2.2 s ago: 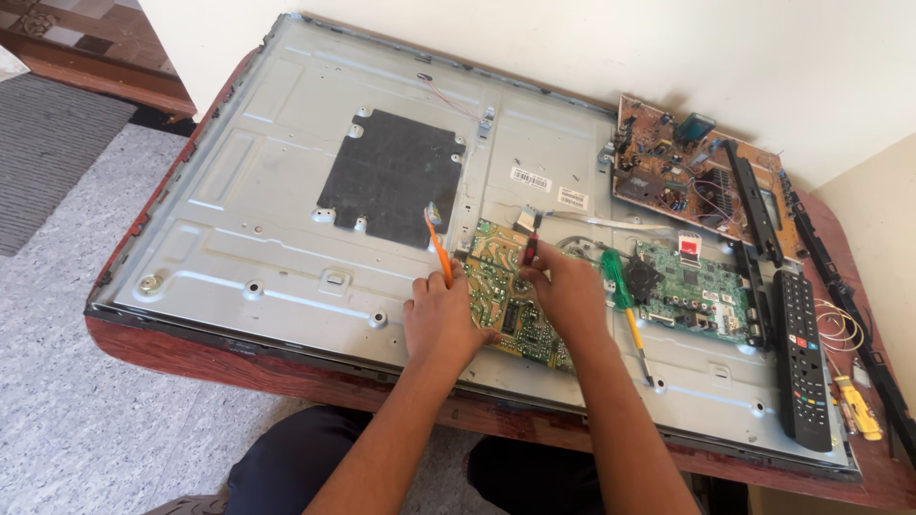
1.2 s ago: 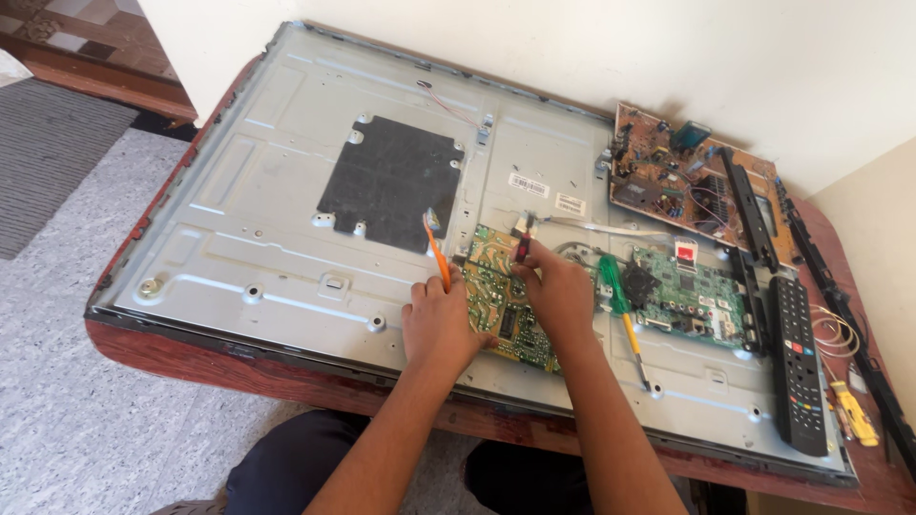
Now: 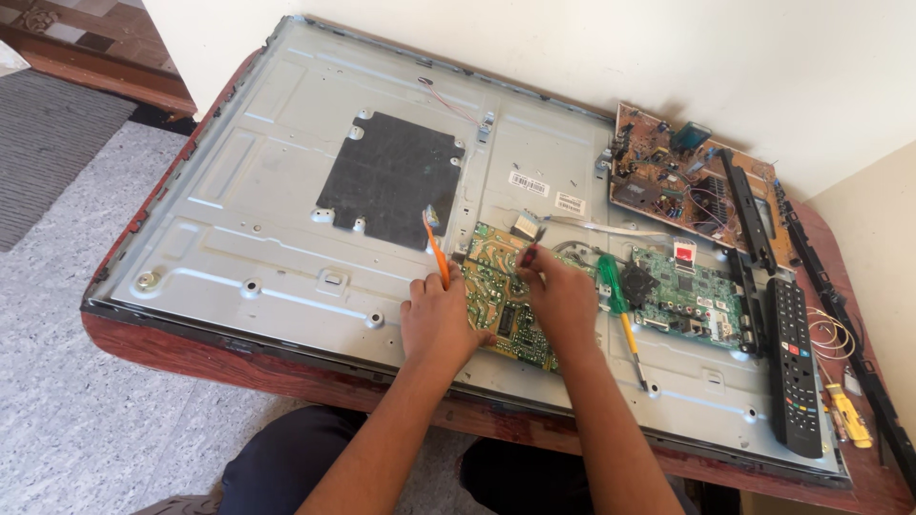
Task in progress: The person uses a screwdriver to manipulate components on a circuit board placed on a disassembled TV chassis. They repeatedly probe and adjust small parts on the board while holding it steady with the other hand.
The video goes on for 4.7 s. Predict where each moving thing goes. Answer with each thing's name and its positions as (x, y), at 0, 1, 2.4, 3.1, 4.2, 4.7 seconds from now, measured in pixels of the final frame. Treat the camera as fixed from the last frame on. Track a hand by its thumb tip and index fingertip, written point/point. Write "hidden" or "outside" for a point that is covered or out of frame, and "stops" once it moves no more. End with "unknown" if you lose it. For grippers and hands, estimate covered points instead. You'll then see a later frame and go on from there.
orange toothbrush: (437, 248) (484, 280) (483, 299) (460, 263) stops
small red and black screwdriver: (531, 252) (640, 249) (588, 260) (543, 255) stops
left hand: (492, 343)/(449, 264) (457, 305)/(475, 282) (458, 320)/(483, 301) (501, 338)/(459, 280) stops
right hand: (520, 268)/(524, 258) (608, 269)/(616, 259) (566, 279)/(571, 271) (533, 273)/(538, 263) (531, 270)/(539, 262) (531, 278)/(537, 267)

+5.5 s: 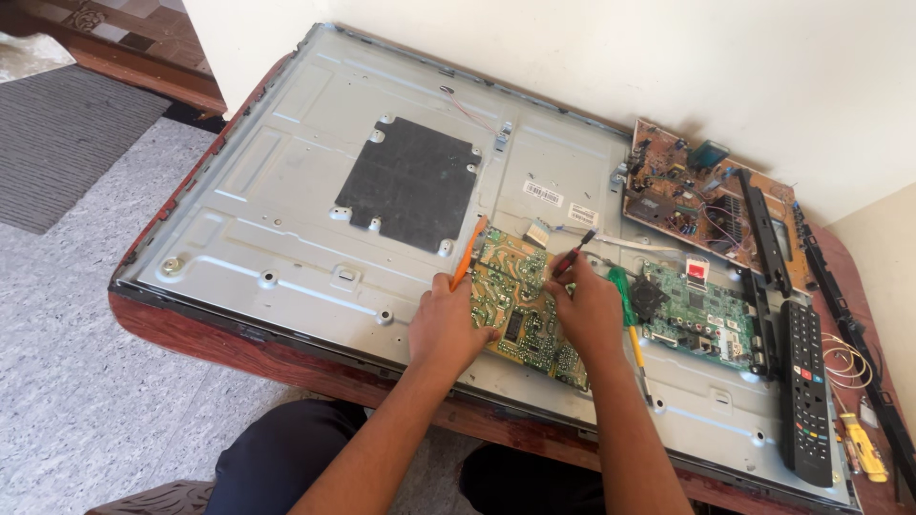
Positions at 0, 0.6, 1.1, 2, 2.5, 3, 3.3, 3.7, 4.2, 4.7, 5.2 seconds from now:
orange toothbrush: (467, 256) (467, 256) (470, 254) (469, 254) (470, 252) (471, 251) (471, 251) (471, 251) (473, 246) (530, 242) (505, 239)
small red and black screwdriver: (568, 259) (584, 273) (571, 265) (546, 259) (550, 257) (548, 258) (552, 260) (555, 260) (558, 258) stops
left hand: (497, 338)/(465, 282) (497, 338)/(465, 284) (500, 336)/(466, 274) (498, 335)/(464, 274) (498, 334)/(463, 274) (498, 334)/(464, 273) (498, 333)/(465, 272) (500, 332)/(467, 271) (493, 334)/(467, 268) (523, 323)/(518, 262) (509, 313)/(491, 257)

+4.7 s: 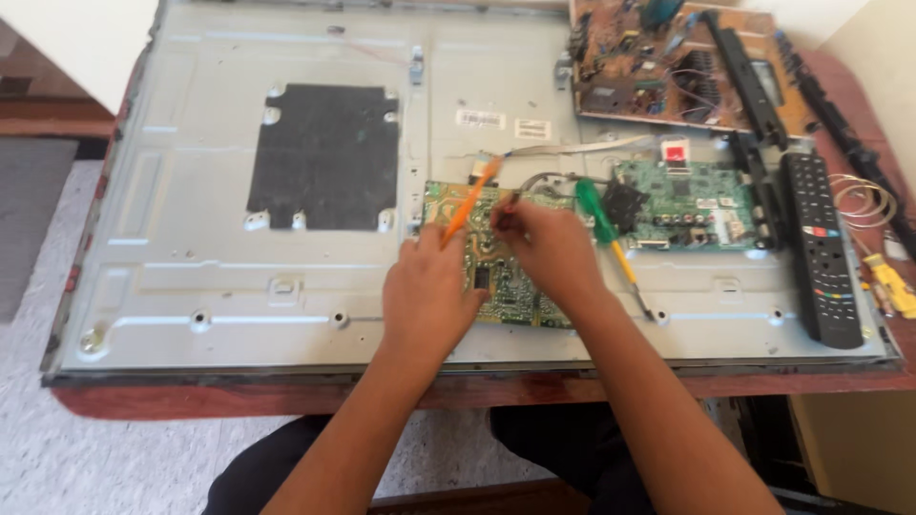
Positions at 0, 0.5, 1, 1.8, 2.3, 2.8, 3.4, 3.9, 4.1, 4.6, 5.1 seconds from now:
orange toothbrush: (465, 207) (439, 212) (451, 274) (464, 279) (430, 235) (413, 234) (419, 200) stops
small red and black screwdriver: (507, 215) (506, 208) (584, 178) (580, 174) (574, 178) (564, 182) (505, 206) (489, 208) stops
left hand: (485, 298)/(460, 234) (470, 290)/(432, 236) (426, 284)/(450, 268) (442, 289)/(463, 271) (393, 262)/(422, 236) (379, 262)/(396, 245) (463, 289)/(421, 219) (465, 301)/(424, 222) stops
right hand: (500, 233)/(496, 223) (498, 227)/(501, 219) (558, 203)/(566, 192) (554, 196)/(563, 187) (548, 202)/(556, 191) (539, 206)/(547, 193) (489, 230)/(492, 217) (481, 229)/(481, 222) (479, 221)/(478, 208) (485, 234)/(483, 219) (484, 233)/(481, 214)

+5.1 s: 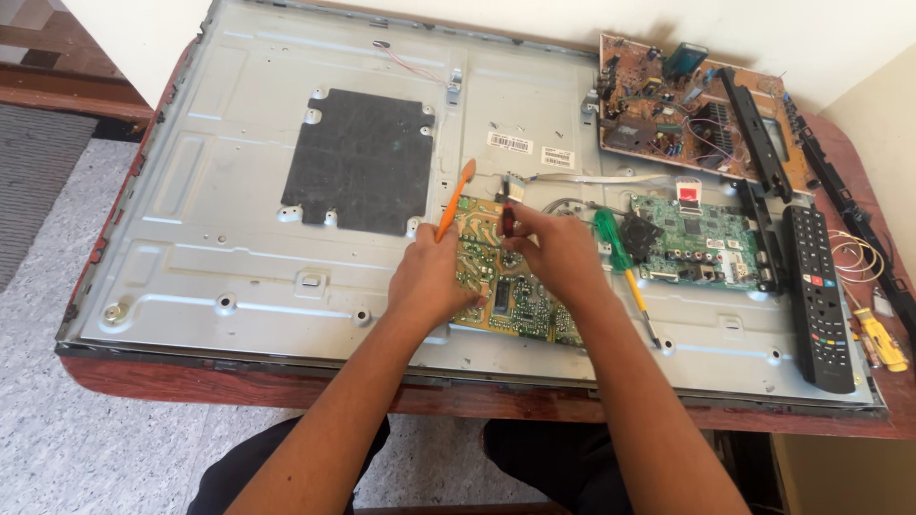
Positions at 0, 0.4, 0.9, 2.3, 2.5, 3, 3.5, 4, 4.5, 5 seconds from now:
small red and black screwdriver: (508, 217) (512, 220) (507, 216) (554, 199) (533, 209) (512, 216) stops
right hand: (506, 240)/(506, 222) (505, 244)/(507, 232) (510, 232)/(511, 215) (525, 227)/(531, 212) (516, 238)/(520, 223) (506, 235)/(509, 221) (503, 242)/(508, 229) (509, 233)/(513, 220) (503, 240)/(505, 225) (505, 233)/(508, 223)

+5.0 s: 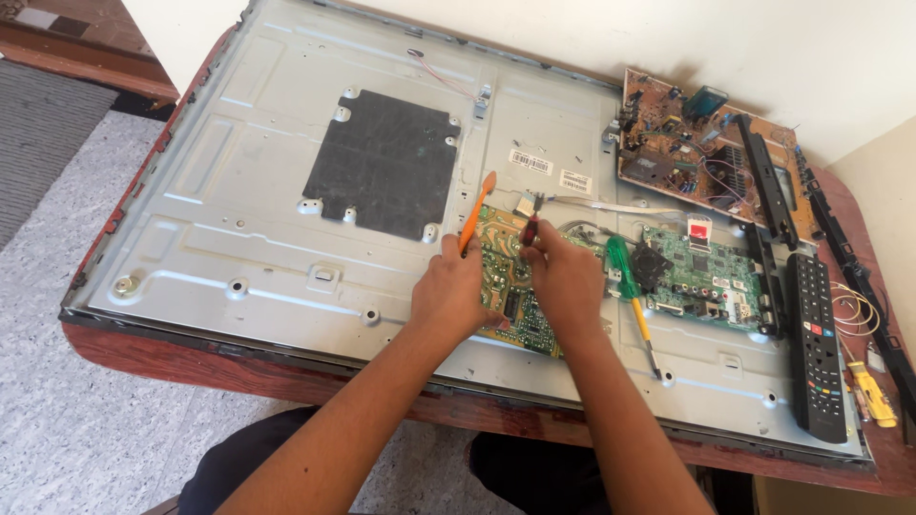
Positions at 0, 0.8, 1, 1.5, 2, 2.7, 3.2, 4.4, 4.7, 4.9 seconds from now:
small red and black screwdriver: (531, 227) (536, 226) (543, 231) (532, 230) (543, 229) (543, 236) (544, 234) (545, 238) (545, 238) (570, 231)
left hand: (503, 330)/(470, 241) (503, 329)/(468, 237) (503, 332)/(470, 240) (503, 329)/(471, 238) (502, 327)/(472, 238) (503, 329)/(470, 239) (503, 329)/(471, 239) (503, 329)/(473, 239) (505, 329)/(474, 239) (501, 327)/(487, 233)
right hand: (526, 246)/(530, 237) (531, 244)/(538, 236) (526, 254)/(530, 243) (532, 248)/(537, 239) (530, 255)/(531, 244) (534, 252)/(535, 242) (533, 255)/(536, 239) (534, 254)/(536, 237) (532, 250)/(533, 242) (550, 247)/(559, 238)

